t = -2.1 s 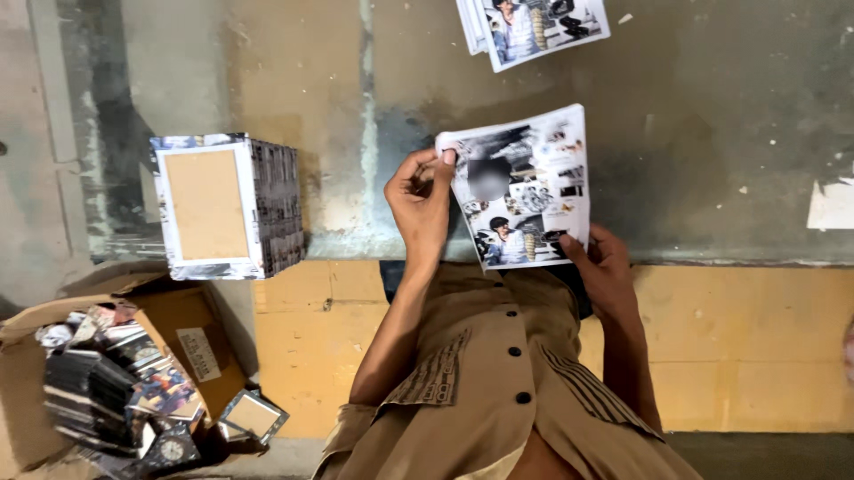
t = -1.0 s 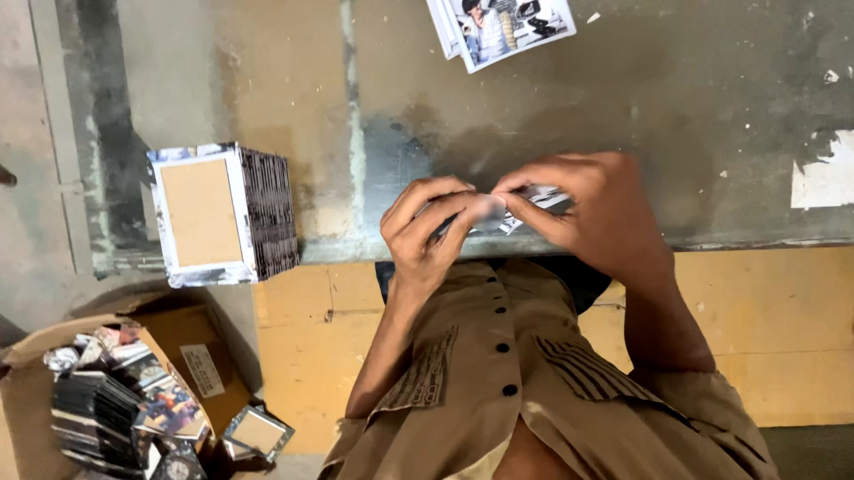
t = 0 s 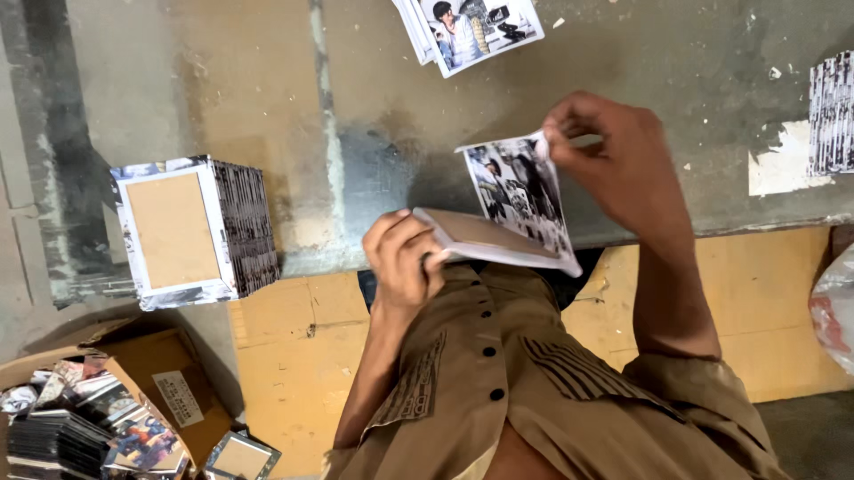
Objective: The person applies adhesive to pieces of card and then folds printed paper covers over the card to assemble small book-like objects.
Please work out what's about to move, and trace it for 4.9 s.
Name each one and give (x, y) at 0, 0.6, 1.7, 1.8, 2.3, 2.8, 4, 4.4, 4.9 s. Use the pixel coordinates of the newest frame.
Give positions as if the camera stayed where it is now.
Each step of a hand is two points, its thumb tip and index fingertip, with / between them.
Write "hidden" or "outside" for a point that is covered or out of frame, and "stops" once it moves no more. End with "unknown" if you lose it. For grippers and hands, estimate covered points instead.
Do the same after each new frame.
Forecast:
card with photo-collage paper cover: (491, 240) (370, 236) (468, 223) (483, 222) (485, 246) (475, 206) (471, 190) (466, 197) (465, 194)
smudged card with photo-collage paper cover: (520, 193) (478, 23) hidden hidden hidden hidden hidden hidden outside
left hand: (450, 245)/(432, 238) (302, 337)/(292, 314) (532, 295)/(526, 268) (504, 248)/(486, 205) (452, 248)/(473, 226) (439, 179)/(453, 154) (449, 184)/(459, 162) (518, 200)/(503, 144) (442, 175)/(420, 139)
right hand: (550, 133)/(548, 128) outside (522, 211)/(515, 187) (518, 209)/(518, 184) (522, 224)/(517, 203) (504, 174)/(499, 157) (474, 206)/(501, 152) (493, 210)/(536, 150) (474, 215)/(537, 156)

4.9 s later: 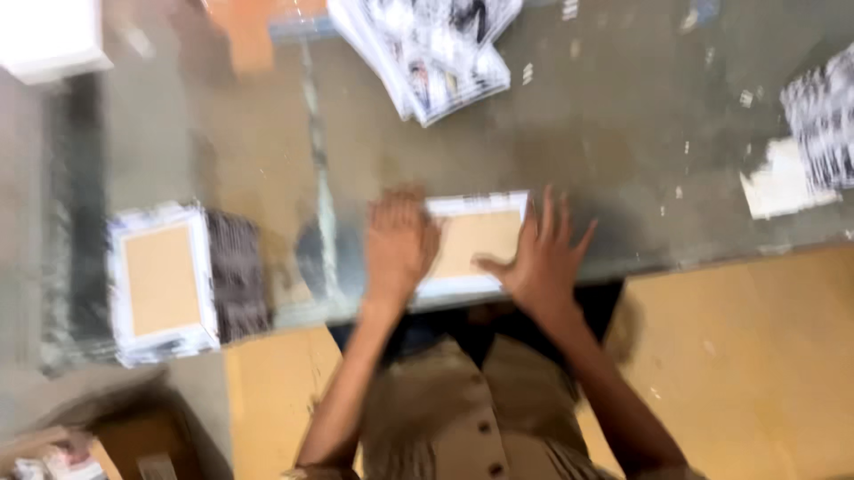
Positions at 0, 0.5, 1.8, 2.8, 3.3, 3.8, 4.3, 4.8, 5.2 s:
card with photo-collage paper cover: (464, 244) (493, 216) (469, 236) (471, 240) (474, 244) (470, 246) (462, 257) (464, 234) (456, 229)
left hand: (441, 226)/(418, 194) (458, 220)/(447, 227) (424, 200)/(432, 193) (449, 233)/(465, 178) (453, 242)/(462, 208) (420, 263)/(373, 216) (455, 219)/(432, 231) (419, 174)/(439, 189) (419, 165)/(432, 179)
right hand: (475, 265)/(533, 203) (506, 241)/(517, 205) (489, 218)/(491, 189) (488, 232)/(489, 215) (488, 259)/(525, 202) (501, 259)/(550, 206) (461, 298)/(543, 222) (509, 178)/(489, 183) (510, 169)/(488, 179)

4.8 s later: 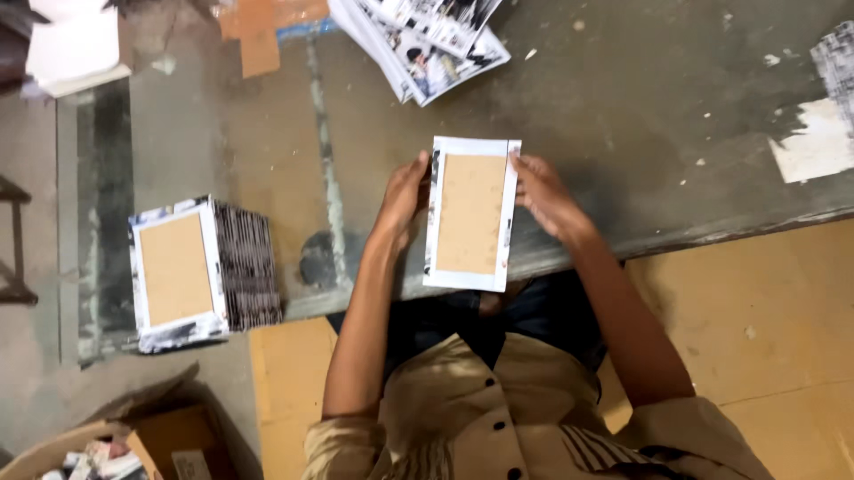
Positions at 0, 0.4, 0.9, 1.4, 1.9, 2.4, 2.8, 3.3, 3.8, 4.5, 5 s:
card with photo-collage paper cover: (471, 213) (463, 208) (468, 216) (461, 226) (462, 226) (466, 226) (469, 231) (470, 232) (468, 232) (467, 229) (464, 225)
left hand: (424, 158)/(445, 172) (424, 149)/(438, 162) (425, 155)/(434, 169) (425, 157)/(443, 159) (425, 156)/(451, 163) (433, 164)/(449, 163) (439, 180)/(445, 170) (466, 213)/(461, 169) (460, 206)/(461, 178) (495, 133)/(481, 103) (524, 108)/(516, 77)
right hand: (510, 157)/(493, 164) (510, 147)/(492, 159) (504, 148)/(493, 159) (490, 163)/(485, 167) (491, 163)/(481, 166) (492, 164)/(483, 166) (487, 183)/(490, 170) (476, 196)/(481, 171) (469, 218)/(469, 169) (463, 228)/(485, 178) (460, 231)/(513, 147)

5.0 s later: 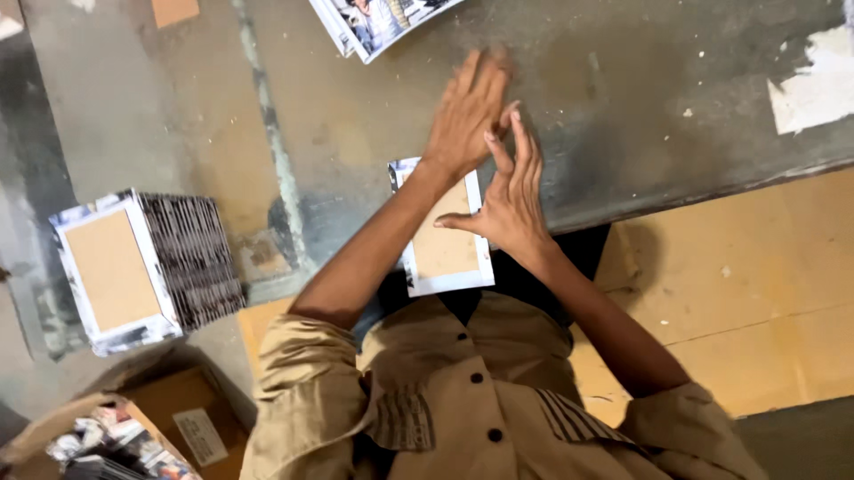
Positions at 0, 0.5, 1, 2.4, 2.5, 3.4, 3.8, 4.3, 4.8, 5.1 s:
card with photo-collage paper cover: (440, 227) (475, 229) (476, 165) (447, 204) (444, 205) (429, 231) (433, 230) (427, 229) (422, 233) (435, 241)
left hand: (505, 91)/(494, 54) (482, 127)/(464, 137) (416, 144)/(426, 149) (379, 154)/(405, 168) (380, 154)/(404, 166) (412, 208)/(399, 149) (416, 211)/(417, 174) (416, 210)/(420, 192) (471, 137)/(444, 90) (444, 116)/(436, 94)
right hand: (438, 229)/(492, 141) (455, 258)/(496, 164) (495, 234)/(582, 189) (481, 126)/(468, 142) (478, 129)/(466, 143) (453, 188)/(451, 180) (438, 229)/(434, 161) (433, 226)/(424, 181) (425, 237)/(443, 185) (432, 246)/(468, 176)

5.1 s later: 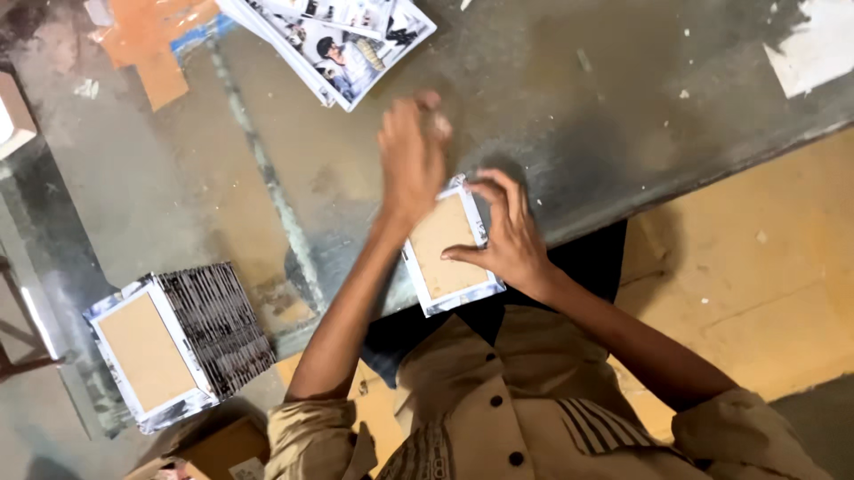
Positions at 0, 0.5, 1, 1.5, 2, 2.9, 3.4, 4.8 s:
card with photo-collage paper cover: (447, 248) (440, 246) (450, 234) outside (134, 334) stops
smudged card with photo-collage paper cover: (347, 11) (347, 11) (347, 11) (347, 11) (347, 11) (347, 11) (347, 11) (474, 232)
left hand: (440, 121)/(429, 98) (495, 132)/(484, 103) (467, 191)/(445, 169) (96, 455)/outside outside/(80, 399) (248, 389)/(243, 264) (296, 300)/(306, 232) (437, 229)/(459, 204)
right hand: (444, 253)/(473, 178) (439, 249)/(496, 163) (445, 272)/(499, 193) (488, 208)/(547, 159) (499, 199)/(550, 159) (488, 203)/(527, 170) (438, 128)/(445, 76) (515, 203)/(500, 181)

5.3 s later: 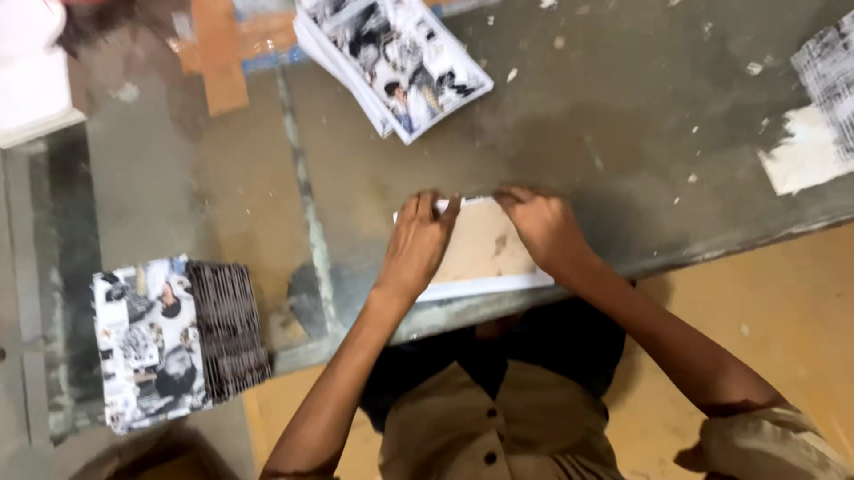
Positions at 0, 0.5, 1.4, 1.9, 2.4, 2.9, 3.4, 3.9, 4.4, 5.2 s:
smudged card with photo-collage paper cover: (475, 247) (470, 242) (473, 258) (499, 273) (490, 290) (479, 255) (467, 249) (472, 248) (473, 258) (473, 262)
left hand: (440, 226)/(456, 195) (452, 241)/(452, 204) (428, 251)/(383, 222) (470, 278)/(439, 290) (470, 299)/(495, 275) (459, 253)/(465, 219) (449, 246)/(453, 226) (437, 270)/(386, 227) (448, 210)/(430, 217) (412, 204)/(432, 225)
right hand: (511, 218)/(499, 195) (475, 247)/(477, 214) (509, 272)/(565, 219) (513, 295)/(563, 232) (516, 274)/(506, 245) (501, 237)/(491, 212) (491, 254)/(520, 197) (502, 254)/(539, 199) (467, 295)/(526, 212) (518, 189)/(501, 193)

